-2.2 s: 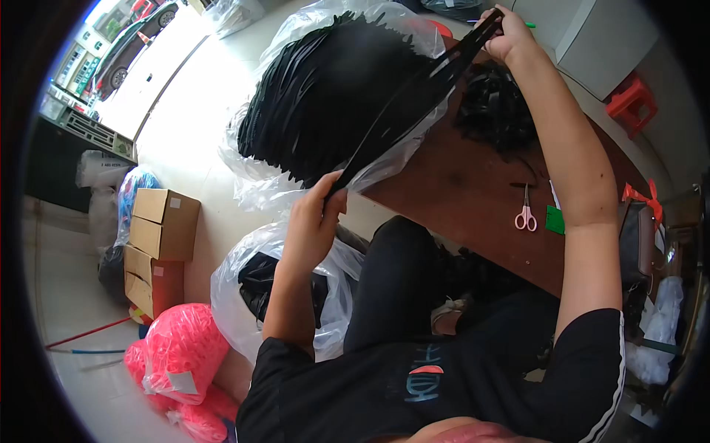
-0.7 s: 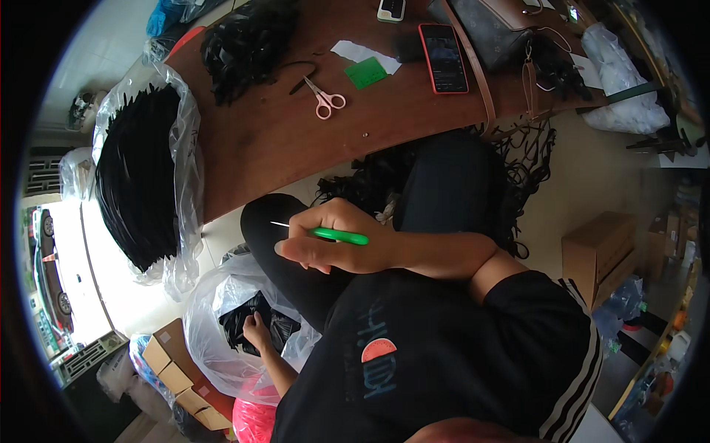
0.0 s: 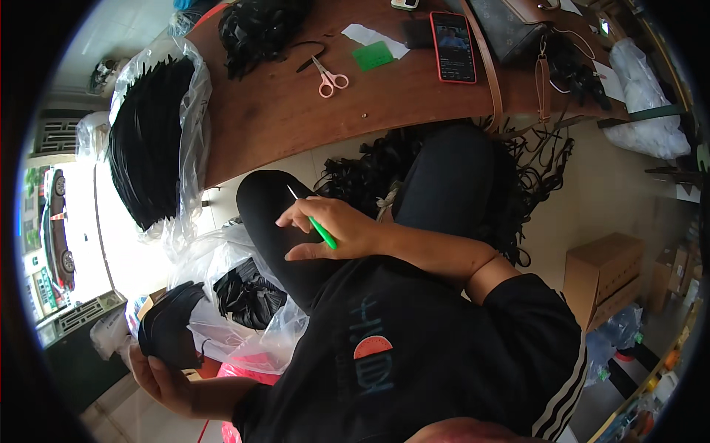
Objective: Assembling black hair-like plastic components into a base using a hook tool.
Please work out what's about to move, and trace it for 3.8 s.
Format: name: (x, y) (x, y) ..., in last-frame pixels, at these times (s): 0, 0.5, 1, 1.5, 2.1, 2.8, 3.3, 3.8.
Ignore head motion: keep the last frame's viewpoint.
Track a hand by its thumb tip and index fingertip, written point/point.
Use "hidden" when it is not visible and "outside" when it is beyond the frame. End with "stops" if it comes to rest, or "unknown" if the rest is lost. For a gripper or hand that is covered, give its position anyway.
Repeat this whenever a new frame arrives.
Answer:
green-handled hook tool: (319, 228) (523, 208) (560, 177) (510, 178) (533, 179) (501, 197) (522, 182) (494, 243)
black slotted strip bundle: (172, 327) (381, 217) (455, 186) (434, 194) (468, 180) (429, 211) (433, 202) (422, 197)
left hand: (144, 353)/(149, 348) (317, 267)/(303, 216) (391, 171)/(396, 179) (397, 179)/(403, 185) (441, 159)/(435, 153) (408, 201)/(402, 185) (395, 164)/(386, 162) (377, 175)/(368, 174)
right hand: (296, 256)/(314, 229) (476, 199)/(512, 202) (535, 152)/(553, 169) (498, 154)/(493, 153) (513, 152)/(519, 154) (483, 180)/(472, 172) (510, 161)/(496, 158) (500, 223)/(490, 221)

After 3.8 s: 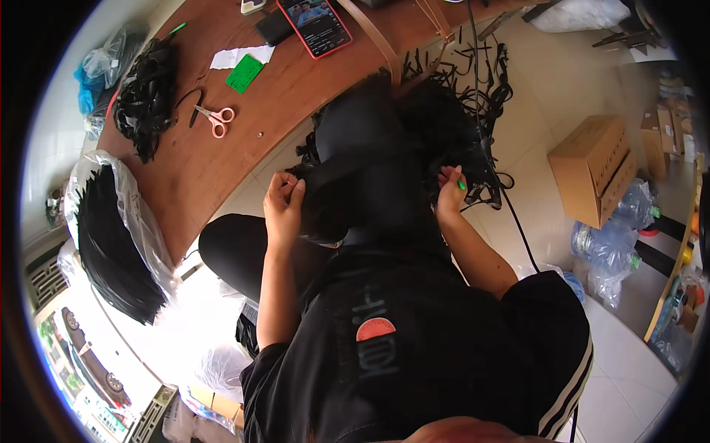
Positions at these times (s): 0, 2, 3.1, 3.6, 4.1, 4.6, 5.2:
green-handled hook tool: (460, 184) hidden (394, 124) (426, 130) (387, 162) (391, 168) (384, 206)
black slotted strip bundle: (361, 177) (356, 203) (371, 227) (357, 175) (344, 194) (342, 195) (337, 185)
left hand: (301, 182)/(293, 186) (316, 196)/(311, 199) (347, 206)/(357, 202) (322, 184)/(329, 185) (326, 192)/(326, 189) stops

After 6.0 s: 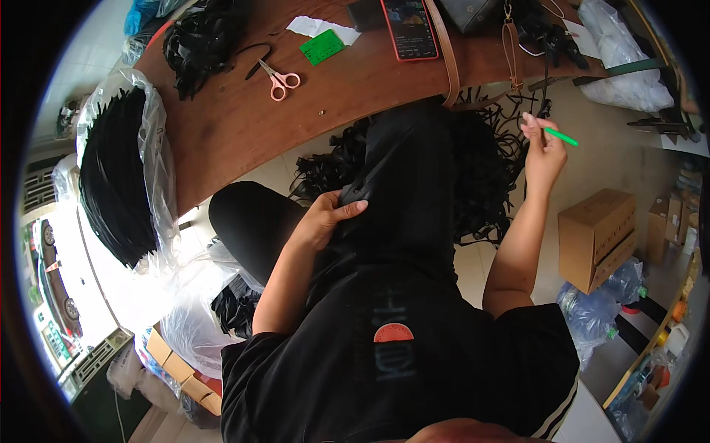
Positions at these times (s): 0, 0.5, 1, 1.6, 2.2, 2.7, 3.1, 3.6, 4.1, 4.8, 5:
green-handled hook tool: (558, 135) (468, 193) (463, 199) (574, 142) (532, 144) (482, 200) (462, 223) (588, 133) (541, 130) (493, 193) (491, 194)
black slotted strip bundle: (394, 166) (397, 196) (397, 195) (396, 173) (396, 195) (406, 187) (409, 184) (397, 172) (402, 190) (407, 185) (407, 185)
left hand: (364, 199)/(366, 196) (393, 201)/(393, 189) unknown
right hand: (536, 119)/(532, 120) (428, 188)/(425, 187) (422, 190)/(423, 186) (567, 123)/(563, 120) (506, 132)/(500, 134) (443, 191)/(442, 188) (434, 192)/(438, 188) (577, 115)/(573, 116) (517, 126)/(514, 133) (453, 186)/(451, 185) (452, 186)/(449, 185)

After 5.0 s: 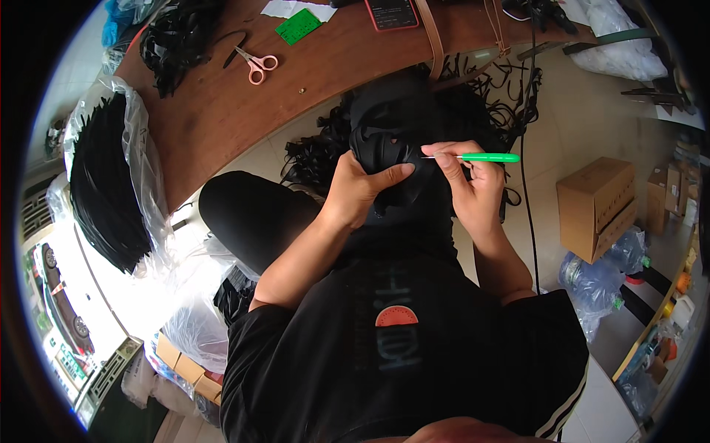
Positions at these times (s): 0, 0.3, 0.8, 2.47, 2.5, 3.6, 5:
green-handled hook tool: (484, 157) (482, 158) (600, 130) (452, 162) (450, 161) (440, 152) (484, 138)
black slotted strip bundle: (394, 155) (394, 154) (395, 162) (381, 167) (379, 164) (364, 174) (369, 158)
left hand: (411, 170)/(406, 151) (413, 168)/(408, 150) (376, 198)/(375, 174) (371, 166)/(373, 141) (369, 162)/(370, 140) (358, 150)/(359, 151) (366, 152)/(328, 112)
right hand: (441, 152)/(439, 152) (440, 152)/(439, 151) (579, 106)/(574, 104) (419, 143)/(418, 130) (418, 139)/(414, 126) (390, 147)/(390, 142) (475, 97)/(447, 110)

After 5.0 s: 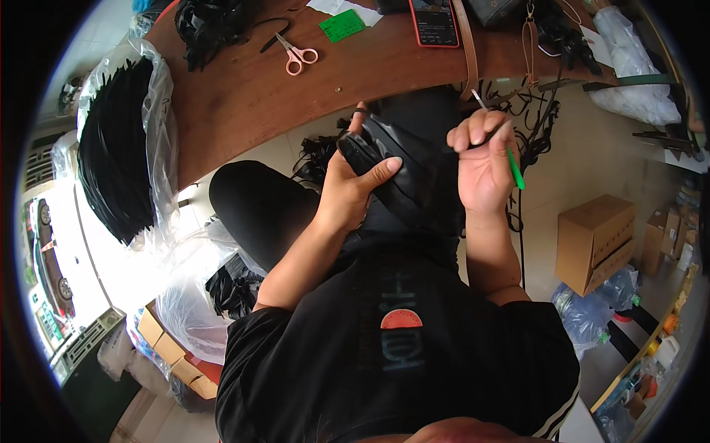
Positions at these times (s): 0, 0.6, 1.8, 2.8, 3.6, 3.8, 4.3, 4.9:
green-handled hook tool: (513, 165) (565, 178) (484, 98) (487, 177) (459, 184) (493, 106) (528, 202) (449, 137)
black slotted strip bundle: (402, 166) (402, 168) (414, 182) (398, 171) (394, 168) (417, 190) (404, 150) (375, 164)
left hand: (398, 160)/(363, 115) (381, 156)/(376, 145) (417, 207)/(417, 168) (392, 168)/(388, 149) (399, 182)/(395, 155) (414, 215)/(419, 167) (390, 165)/(346, 114) (360, 181)/(329, 113)
right hand: (511, 126)/(483, 134) (553, 134)/(534, 163) (471, 87)/(452, 119) (452, 152)/(446, 181) (423, 149)/(426, 169) (465, 94)/(458, 123) (507, 155)/(493, 148) (412, 127)/(405, 146)

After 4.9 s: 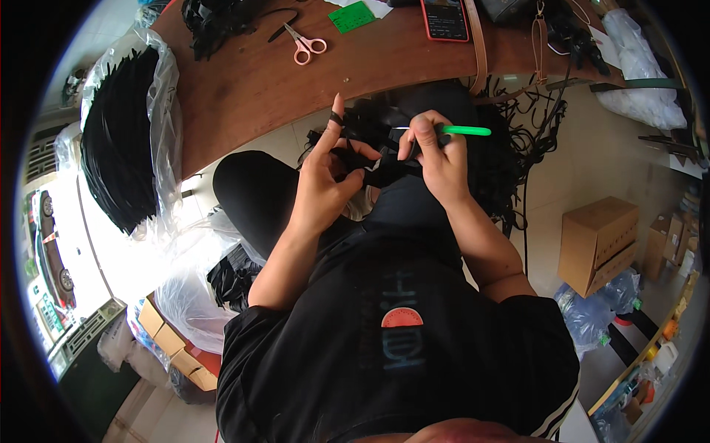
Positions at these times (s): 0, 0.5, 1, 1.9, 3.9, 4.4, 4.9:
green-handled hook tool: (458, 130) (444, 144) (462, 150) (456, 109) hidden hidden hidden
black slotted strip bundle: (383, 155) (371, 152) (377, 146) (409, 164) (406, 154) (330, 122) (132, 76)
left hand: (367, 172)/(337, 103) (372, 172)/(326, 108) (389, 168)/(329, 98) (407, 202)/(376, 108) (372, 125)/(367, 128) (382, 141)/(336, 64) (225, 169)/(230, 144)
right hand: (421, 118)/(414, 138) (401, 148)/(400, 165) (422, 146)/(416, 166) (412, 125)/(419, 145) unknown

